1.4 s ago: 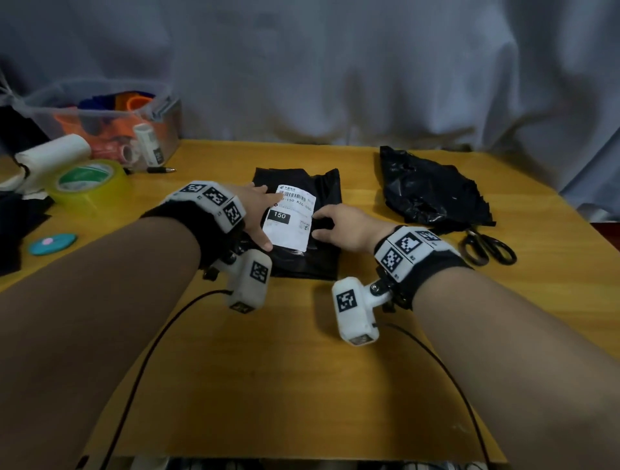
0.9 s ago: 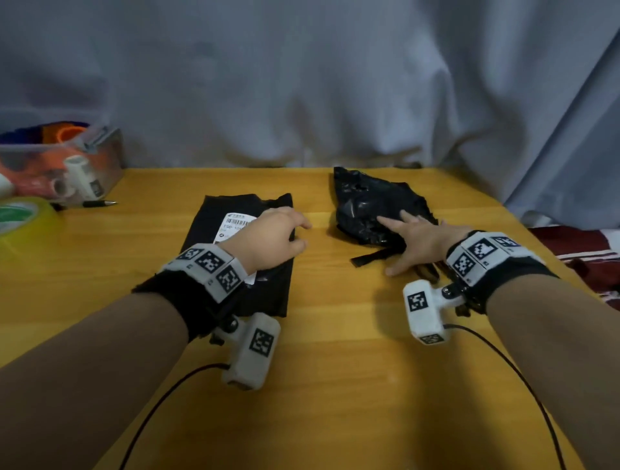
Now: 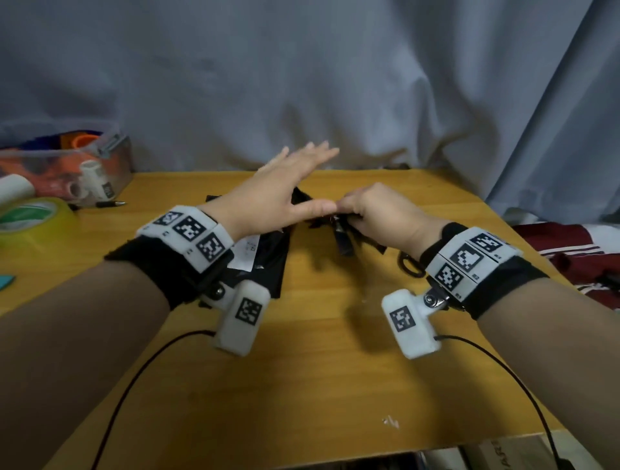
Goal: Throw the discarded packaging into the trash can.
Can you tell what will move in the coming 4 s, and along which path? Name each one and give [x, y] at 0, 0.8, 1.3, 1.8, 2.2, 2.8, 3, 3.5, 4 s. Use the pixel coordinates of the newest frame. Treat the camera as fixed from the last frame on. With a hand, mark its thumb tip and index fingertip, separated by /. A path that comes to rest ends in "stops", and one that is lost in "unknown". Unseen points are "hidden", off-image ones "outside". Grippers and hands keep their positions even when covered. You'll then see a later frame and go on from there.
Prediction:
crumpled black plastic packaging: [339, 221] [288, 212] [284, 212] [293, 212] [314, 205] [599, 416] outside outside hidden
left hand: [336, 202]/[336, 145] [275, 208]/[286, 193] [256, 215]/[253, 189] [287, 247]/[303, 217] [298, 182]/[276, 195] [585, 378]/[574, 400] outside outside [468, 462]/[453, 465]
right hand: [347, 215]/[319, 210] [299, 212]/[277, 194] [319, 193]/[298, 195] [302, 201]/[281, 216] [298, 213]/[319, 213] [609, 396]/[602, 406] outside outside outside

